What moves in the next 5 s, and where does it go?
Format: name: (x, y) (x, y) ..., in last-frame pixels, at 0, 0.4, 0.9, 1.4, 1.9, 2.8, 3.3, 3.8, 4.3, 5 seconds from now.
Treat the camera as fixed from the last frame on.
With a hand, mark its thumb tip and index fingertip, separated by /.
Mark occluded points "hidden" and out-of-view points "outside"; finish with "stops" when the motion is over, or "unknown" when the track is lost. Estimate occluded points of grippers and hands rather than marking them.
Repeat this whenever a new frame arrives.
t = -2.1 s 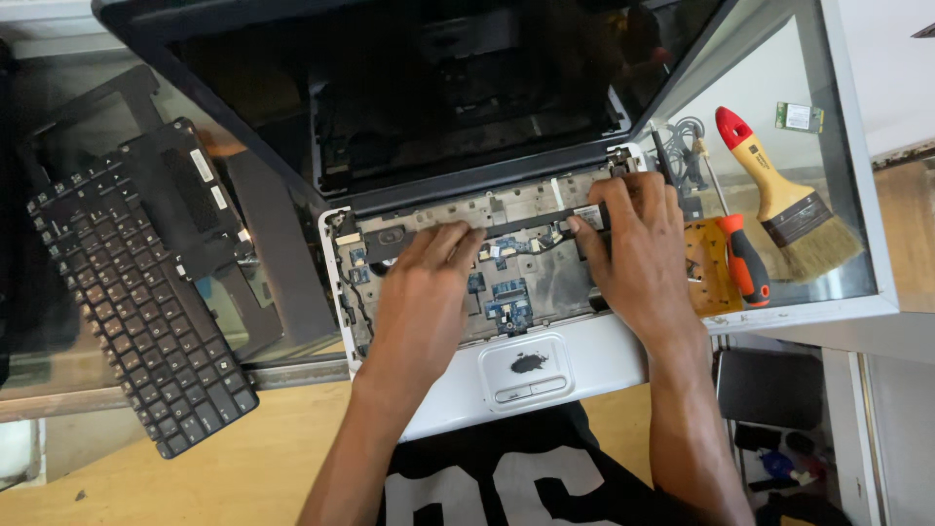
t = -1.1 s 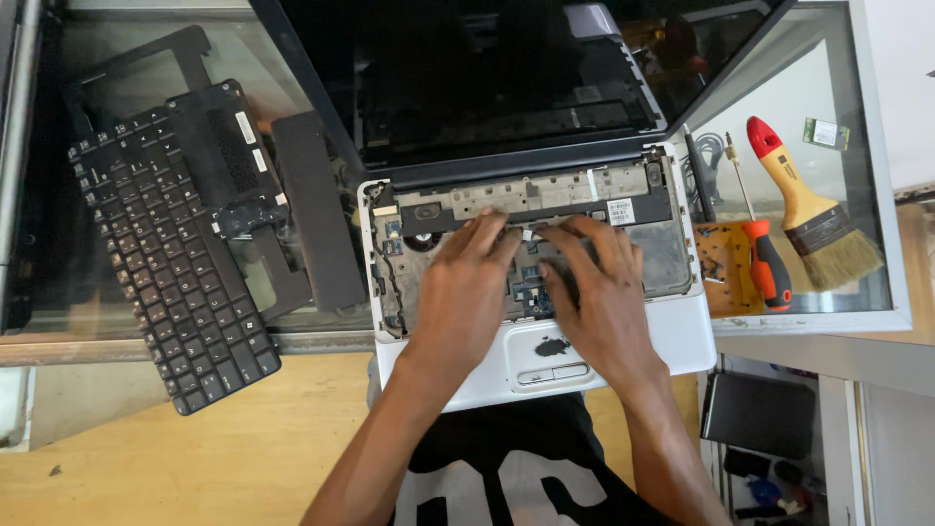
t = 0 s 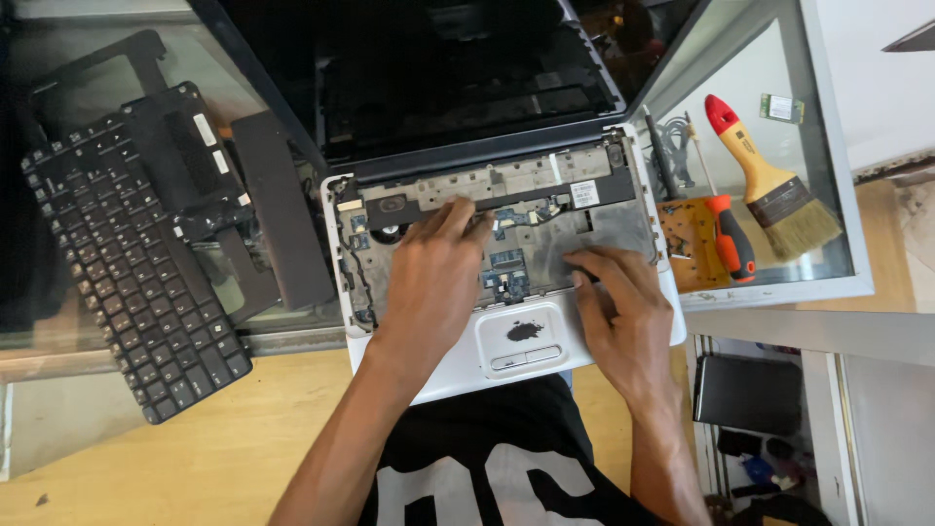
orange and black screwdriver: (719, 205) (719, 205) (721, 204) (748, 193) (843, 240) (776, 213) (810, 253) (805, 247) (785, 197) (822, 164)
left hand: (465, 246)/(491, 219) (475, 275)/(491, 215) (435, 258)/(483, 202) (453, 272)/(507, 226) (448, 260)/(525, 200) (498, 261)/(527, 207) (502, 243)/(525, 194) (518, 223)/(526, 191) (523, 240)/(532, 192) (571, 226)/(623, 186)
right hand: (580, 274)/(566, 260) (745, 256)/(736, 234) (741, 256)/(752, 233) (811, 238)/(804, 215) outside/(914, 272) (903, 216)/(862, 225) (863, 254)/(850, 243) (839, 253)/(823, 263) (873, 191)/(864, 200) outside

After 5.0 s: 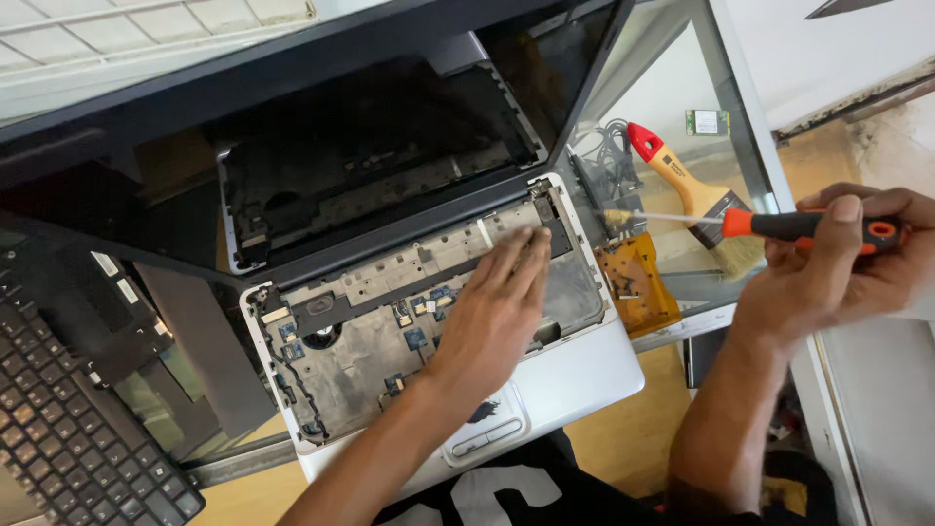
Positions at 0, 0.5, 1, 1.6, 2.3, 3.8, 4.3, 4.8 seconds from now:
orange and black screwdriver: (738, 222) (735, 198) (736, 194) (725, 204) (724, 206) (683, 217) (771, 277) (801, 302)
left hand: (509, 293)/(553, 248) (528, 282)/(553, 237) (539, 298)/(559, 239) (492, 276)/(517, 241) (520, 304)/(551, 245) (525, 294)/(542, 258) (296, 363)/(309, 310) (315, 340)/(295, 298)
right hand: (856, 200)/(859, 211) (835, 194)/(830, 208) (835, 190)/(828, 204) (819, 196)/(813, 212) (820, 201)/(811, 212) (774, 169)/(782, 169) (834, 293)/(818, 286) (865, 329)/(845, 308)

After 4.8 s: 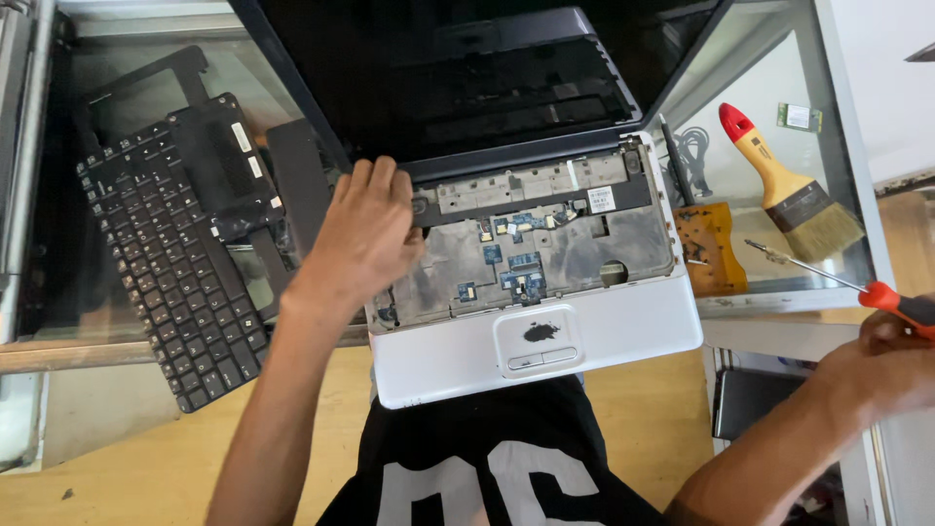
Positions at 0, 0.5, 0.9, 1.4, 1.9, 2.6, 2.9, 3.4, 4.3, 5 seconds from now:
long black laptop speaker bar: (517, 206) (519, 206) (520, 206) (520, 207) (523, 206) (534, 165) (560, 146) (516, 309) (547, 339) (552, 339)
orange and black screwdriver: (878, 297) (885, 308) (871, 303) (865, 307) (868, 311) (875, 312) (879, 314) (881, 236) (755, 134) (697, 119)
left hand: (407, 237)/(399, 194) (406, 241)/(412, 192) (396, 226)/(407, 196) (412, 230)/(409, 192) (421, 234)/(415, 196) (452, 160)/(440, 130) (439, 153)/(426, 113) (360, 282)/(367, 255) (423, 349)/(419, 330) (430, 349)/(426, 330)
right hand: outside/(926, 306) outside outside/(929, 317) outside/(928, 329) outside/(927, 327) (924, 334)/(916, 324) outside/(934, 323) outside (796, 86)/(838, 93) (692, 121)/(702, 112)

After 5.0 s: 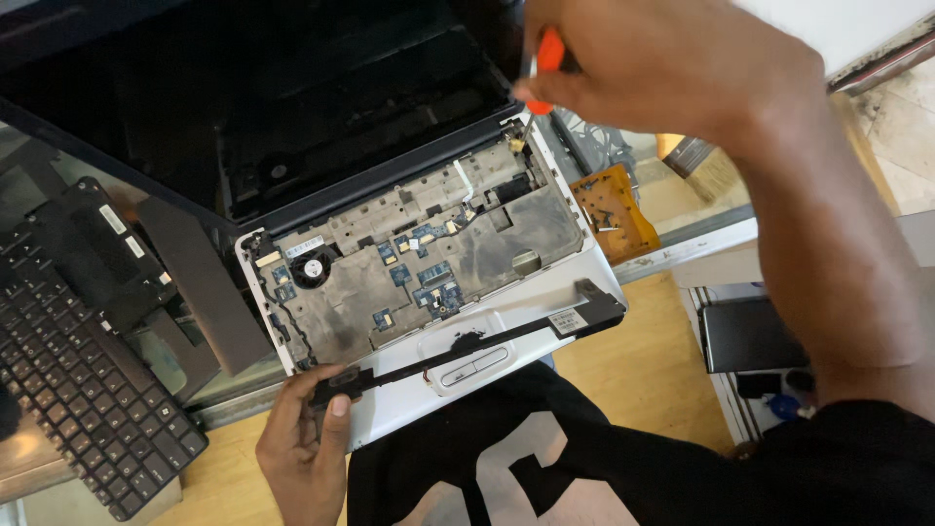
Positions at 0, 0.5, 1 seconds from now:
left hand: (342, 394)/(340, 373) (347, 391)/(347, 370) (368, 400)/(350, 372)
right hand: (532, 103)/(543, 91) (539, 97)/(545, 69) (555, 88)/(581, 60)

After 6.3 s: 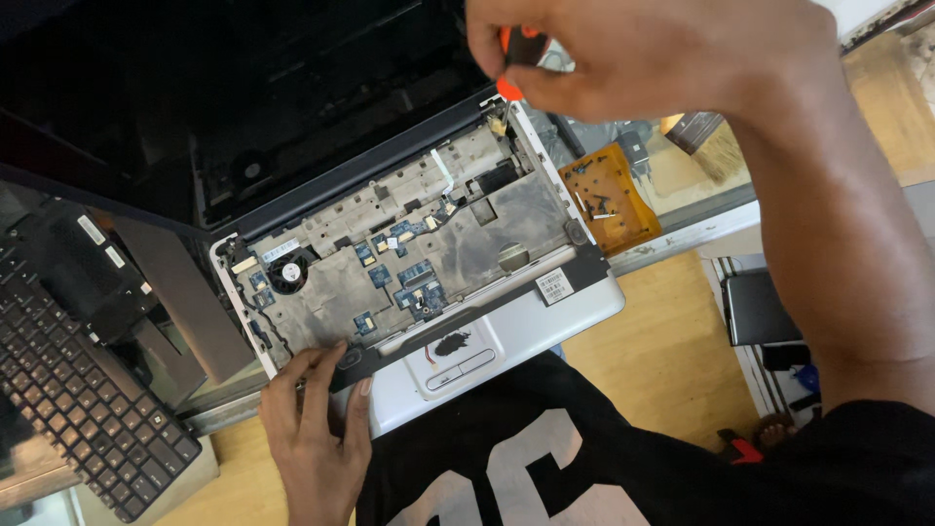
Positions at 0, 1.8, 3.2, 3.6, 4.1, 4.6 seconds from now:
long black laptop speaker bar: (470, 314) (466, 302) (484, 297) stops
orange and black screwdriver: (510, 86) (561, 101) (758, 81) (751, 81) (746, 75) (731, 108)
left hand: (362, 382)/(339, 347) (367, 393)/(341, 351) (610, 212)/(617, 217) (586, 178)/(580, 187) (570, 173)/(596, 136) (372, 264)/(383, 273)
right hand: (511, 75)/(512, 82) (591, 79)/(617, 96) (785, 113)/(736, 123) (778, 113)/(732, 132) (769, 113)/(737, 125) (753, 143)/(720, 152)

